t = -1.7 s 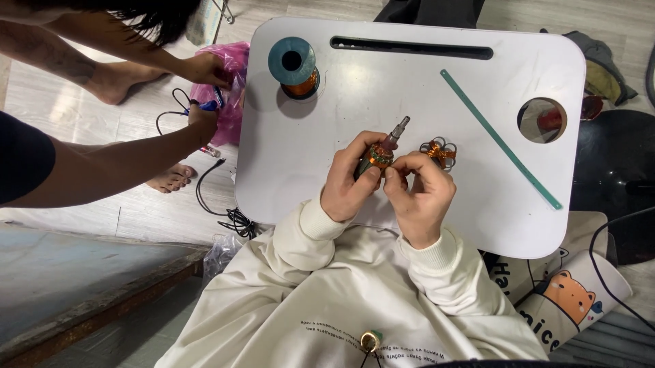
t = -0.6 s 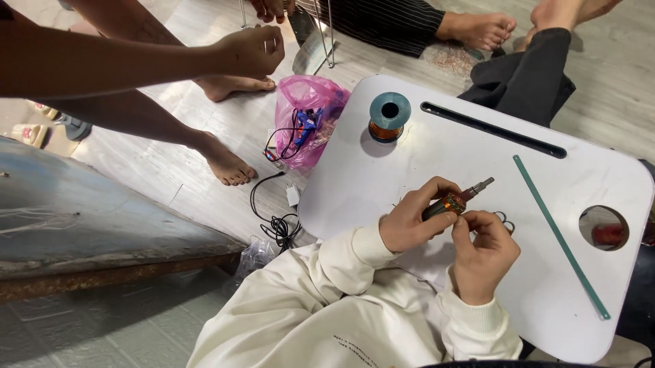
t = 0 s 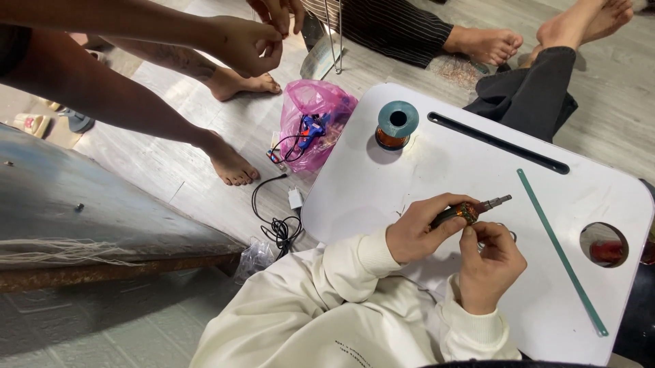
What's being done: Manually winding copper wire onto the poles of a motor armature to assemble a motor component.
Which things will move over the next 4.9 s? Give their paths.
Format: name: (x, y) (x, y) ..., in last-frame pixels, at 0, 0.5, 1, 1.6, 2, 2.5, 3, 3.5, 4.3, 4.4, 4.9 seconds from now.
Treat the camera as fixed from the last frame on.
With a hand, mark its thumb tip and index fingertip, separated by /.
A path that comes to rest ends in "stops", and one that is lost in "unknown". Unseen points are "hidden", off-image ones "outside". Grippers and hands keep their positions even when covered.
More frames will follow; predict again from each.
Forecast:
left hand: (462, 223)/(475, 204) (456, 216)/(474, 206) (456, 204)/(482, 196) (461, 217)/(479, 202) (457, 207)/(479, 200) (461, 222)/(477, 207) (453, 208)/(478, 203) (464, 214)/(482, 203) (468, 225)/(482, 207) (463, 218)/(481, 203) (465, 218)/(481, 195)

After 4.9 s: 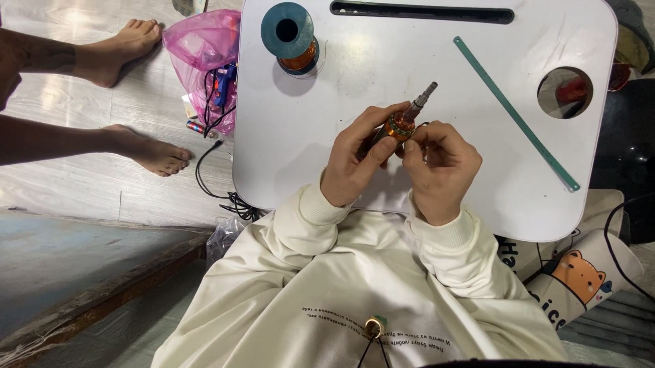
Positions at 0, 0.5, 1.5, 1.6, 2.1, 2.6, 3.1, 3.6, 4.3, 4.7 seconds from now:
left hand: (393, 135)/(404, 100) (372, 133)/(402, 111) (387, 145)/(404, 114) (388, 144)/(407, 116) (389, 149)/(405, 110) (394, 148)/(407, 109) (386, 143)/(400, 114) (391, 146)/(402, 115) (391, 136)/(405, 109) (376, 132)/(402, 116)

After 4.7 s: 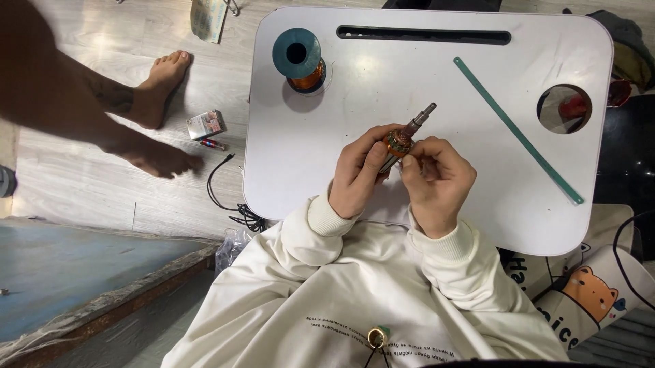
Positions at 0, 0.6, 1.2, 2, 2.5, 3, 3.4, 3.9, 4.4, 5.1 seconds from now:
copper-wound motor armature: (398, 142) (396, 144) (391, 145) (396, 145) (392, 142) (364, 120) (368, 127) (389, 141) stops
left hand: (379, 141)/(403, 125) (385, 153)/(397, 121) (402, 163)/(404, 128) (388, 151)/(399, 122) (391, 153)/(402, 118) (348, 135)/(356, 104) (346, 129)/(360, 112) (375, 145)/(401, 119) (398, 156)/(396, 123) (379, 147)/(396, 127)
right hand: (405, 156)/(407, 161) (402, 151)/(404, 158) (403, 153)/(407, 162) (401, 153)/(408, 160) (399, 150)/(406, 159) (373, 145)/(383, 145) (377, 149)/(384, 142) (395, 152)/(398, 157) stops

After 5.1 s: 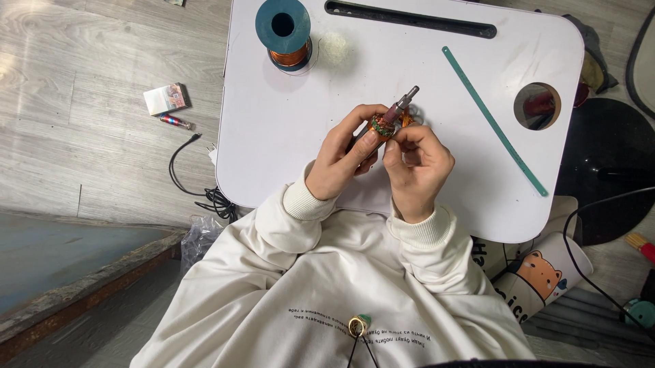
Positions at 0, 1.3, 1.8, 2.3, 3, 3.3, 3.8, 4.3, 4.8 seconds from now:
left hand: (371, 131)/(389, 112) (382, 153)/(394, 119) (375, 149)/(388, 119) (376, 134)/(396, 105) (385, 151)/(398, 121) (384, 152)/(398, 121) (380, 149)/(402, 117) (372, 133)/(395, 111) (380, 127)/(398, 104)

